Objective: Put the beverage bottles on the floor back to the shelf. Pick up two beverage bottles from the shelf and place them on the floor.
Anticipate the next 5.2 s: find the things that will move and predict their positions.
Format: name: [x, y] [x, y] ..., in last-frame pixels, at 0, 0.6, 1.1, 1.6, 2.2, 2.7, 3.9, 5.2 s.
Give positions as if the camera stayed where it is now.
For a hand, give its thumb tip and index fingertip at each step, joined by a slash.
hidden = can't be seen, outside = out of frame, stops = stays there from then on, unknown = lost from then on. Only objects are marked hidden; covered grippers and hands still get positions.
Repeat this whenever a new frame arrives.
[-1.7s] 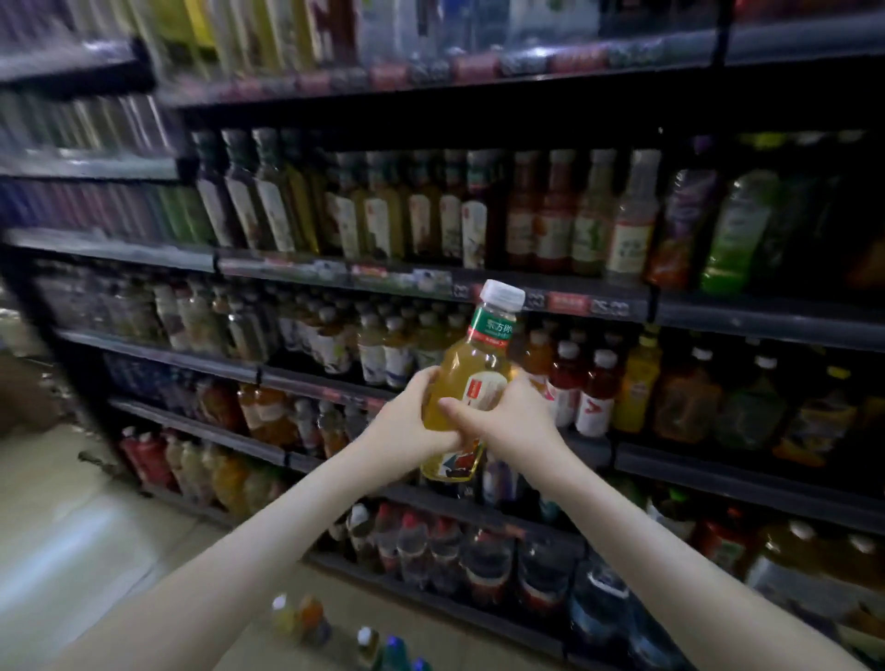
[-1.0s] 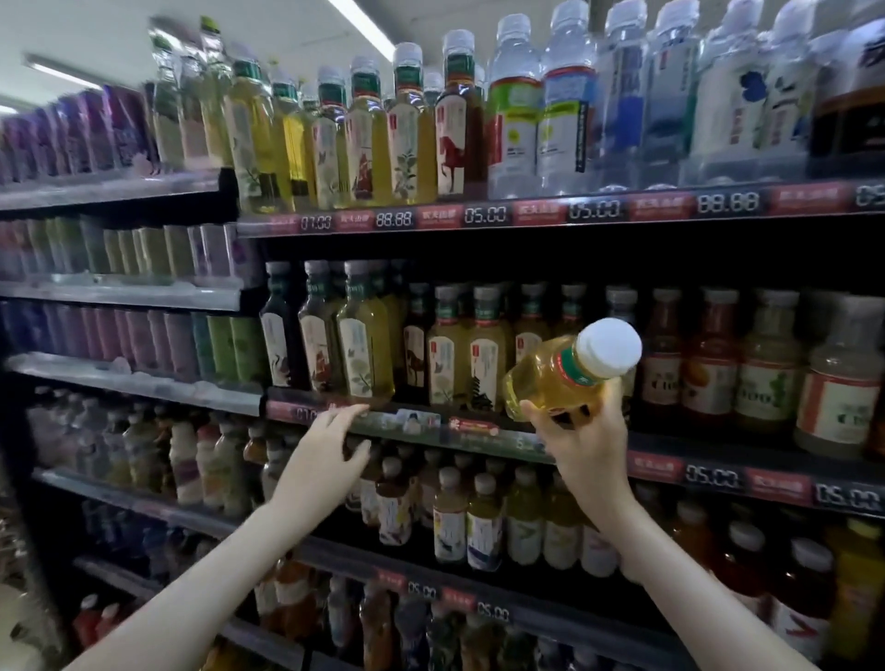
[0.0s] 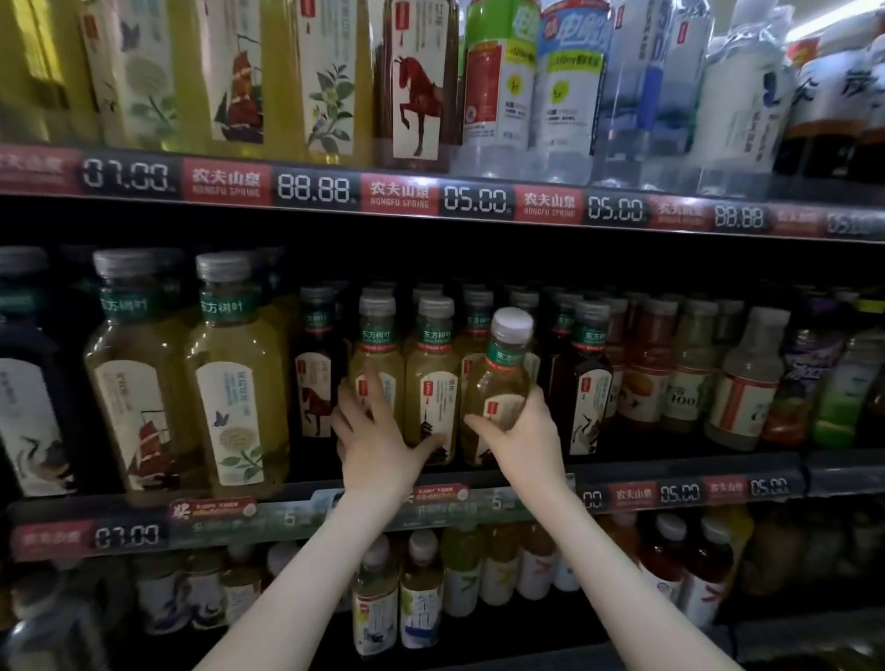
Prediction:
yellow tea bottle with sailboat label: [495, 390] [474, 380] stops
left hand: [444, 429]/[358, 361] [447, 435]/[388, 367] [665, 508]/[651, 456] outside outside outside outside outside
right hand: [466, 412]/[508, 383] [479, 420]/[508, 373] [696, 483]/[698, 451] outside outside outside outside outside

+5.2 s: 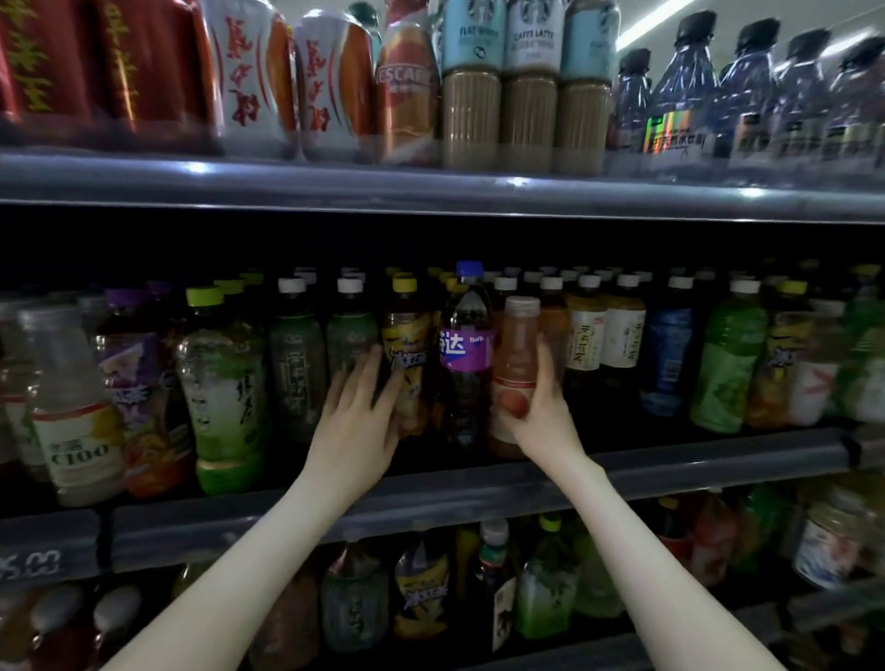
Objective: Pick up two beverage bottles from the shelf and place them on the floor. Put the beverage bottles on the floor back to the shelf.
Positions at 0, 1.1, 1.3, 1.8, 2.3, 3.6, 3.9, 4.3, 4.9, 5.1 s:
pink C100 grapefruit drink bottle: [516, 378] outside hidden hidden outside outside outside outside outside outside
left hand: [391, 435]/[403, 374] outside unknown

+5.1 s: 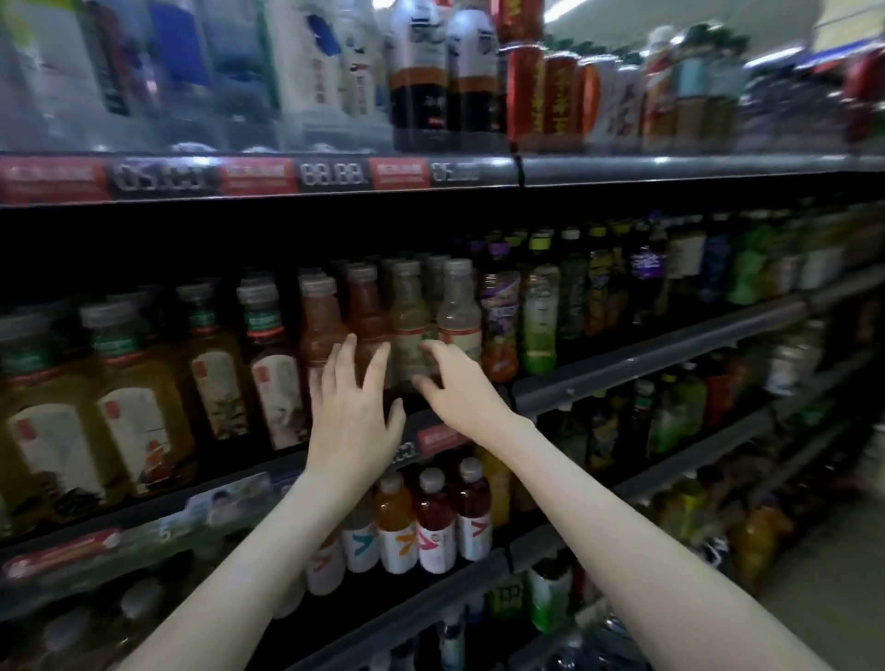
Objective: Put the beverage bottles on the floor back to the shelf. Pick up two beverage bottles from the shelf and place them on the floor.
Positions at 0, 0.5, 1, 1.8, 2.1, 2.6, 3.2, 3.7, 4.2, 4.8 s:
green soda bottle with yellow cap: hidden hidden [816, 249] [816, 249] [816, 249] [815, 245] outside [844, 368] [783, 367] [763, 367]
left hand: [394, 404]/[378, 344] [674, 384]/[667, 337] outside/[864, 307] [838, 268]/[832, 240] [818, 262]/[810, 234] [814, 259]/[805, 226] [875, 305]/[873, 281] [800, 392]/[800, 363] [780, 383]/[772, 352] [769, 363]/[752, 337]
right hand: [413, 373]/[418, 337] [705, 361]/[700, 318] outside outside [842, 245]/[845, 215] [819, 239]/[819, 212] outside [855, 370]/[856, 348] [795, 368]/[786, 347] [775, 369]/[764, 341]

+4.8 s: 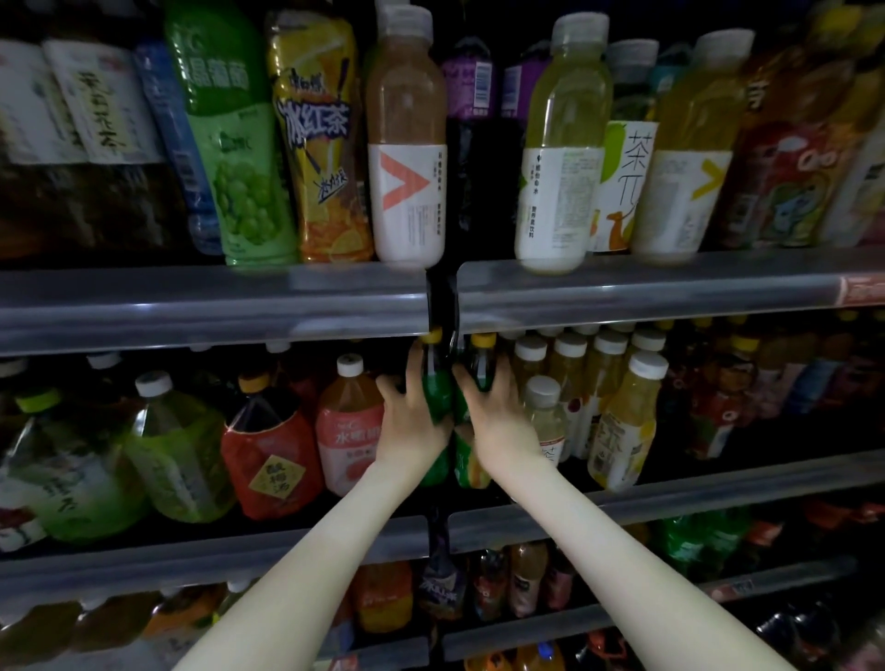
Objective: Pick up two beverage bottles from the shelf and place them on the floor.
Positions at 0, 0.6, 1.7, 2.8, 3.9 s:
green soda bottle with yellow cap: [477, 411] [476, 412] [473, 429] [473, 429] hidden
lime-green vitamin water bottle: [563, 149] [563, 149] [560, 157] [569, 101] outside
yellow vitamin water bottle: [691, 152] [691, 152] [692, 155] [711, 149] outside
left hand: [446, 408]/[419, 344] [455, 447]/[428, 362] [596, 188]/[548, 70] [656, 131]/outside unknown
right hand: [468, 423]/[459, 359] [464, 412]/[459, 345] [637, 201]/[680, 125] [696, 142]/[770, 84] outside

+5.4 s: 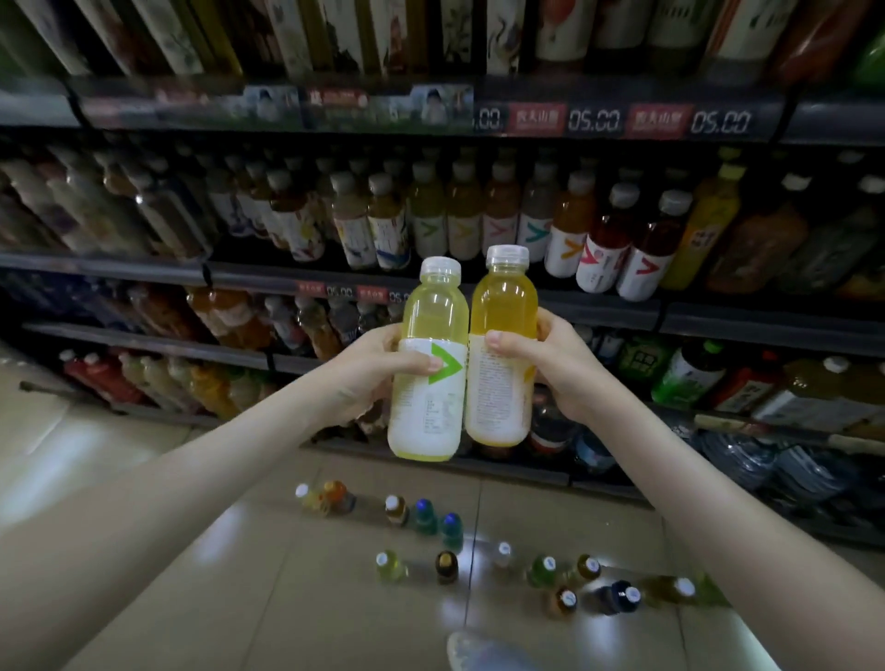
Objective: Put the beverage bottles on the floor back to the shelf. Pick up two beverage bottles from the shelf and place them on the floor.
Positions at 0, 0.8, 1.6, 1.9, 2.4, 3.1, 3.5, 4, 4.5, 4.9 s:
lime-green vitamin water bottle: [430, 362] [312, 253] [357, 250] [387, 224] [419, 227] [412, 217] hidden hidden hidden hidden
yellow vitamin water bottle: [501, 349] [434, 243] [439, 210] [441, 213] [445, 214] [445, 214] hidden hidden hidden hidden
cola bottle with yellow cap: [447, 566] [447, 566] [447, 566] [447, 566] [447, 566] [447, 566] [447, 566] [479, 534] [467, 543] [567, 525]
left hand: [443, 368]/[448, 346] [321, 258]/[336, 246] [373, 267]/[358, 232] [408, 251]/[377, 214] [436, 250]/[398, 221] [428, 267]/[396, 243] [442, 480]/[447, 469] [446, 545]/[459, 516] [451, 546]/[462, 520] [561, 518]/[587, 489]
right hand: [485, 338]/[491, 317] [432, 234]/[471, 232] [428, 228]/[460, 209] [440, 249]/[473, 217] [445, 274]/[472, 245] [460, 323]/[477, 293] [472, 485]/[485, 459] [464, 528]/[486, 513] [455, 549]/[479, 520] [556, 522]/[603, 504]

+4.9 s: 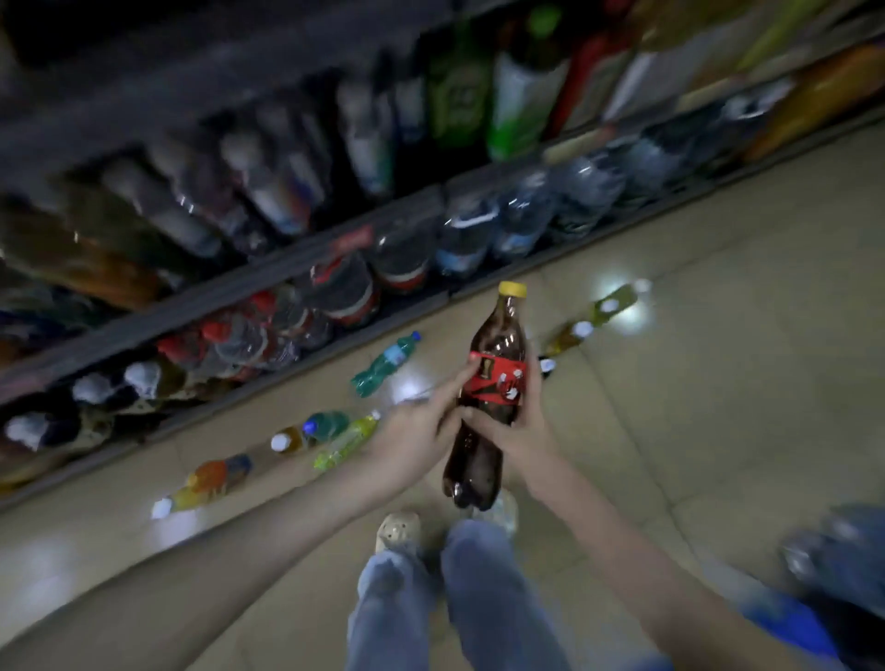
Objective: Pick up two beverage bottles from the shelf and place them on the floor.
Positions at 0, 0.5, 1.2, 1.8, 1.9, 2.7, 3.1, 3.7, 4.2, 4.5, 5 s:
right hand: [473, 410]/[519, 343] outside unknown

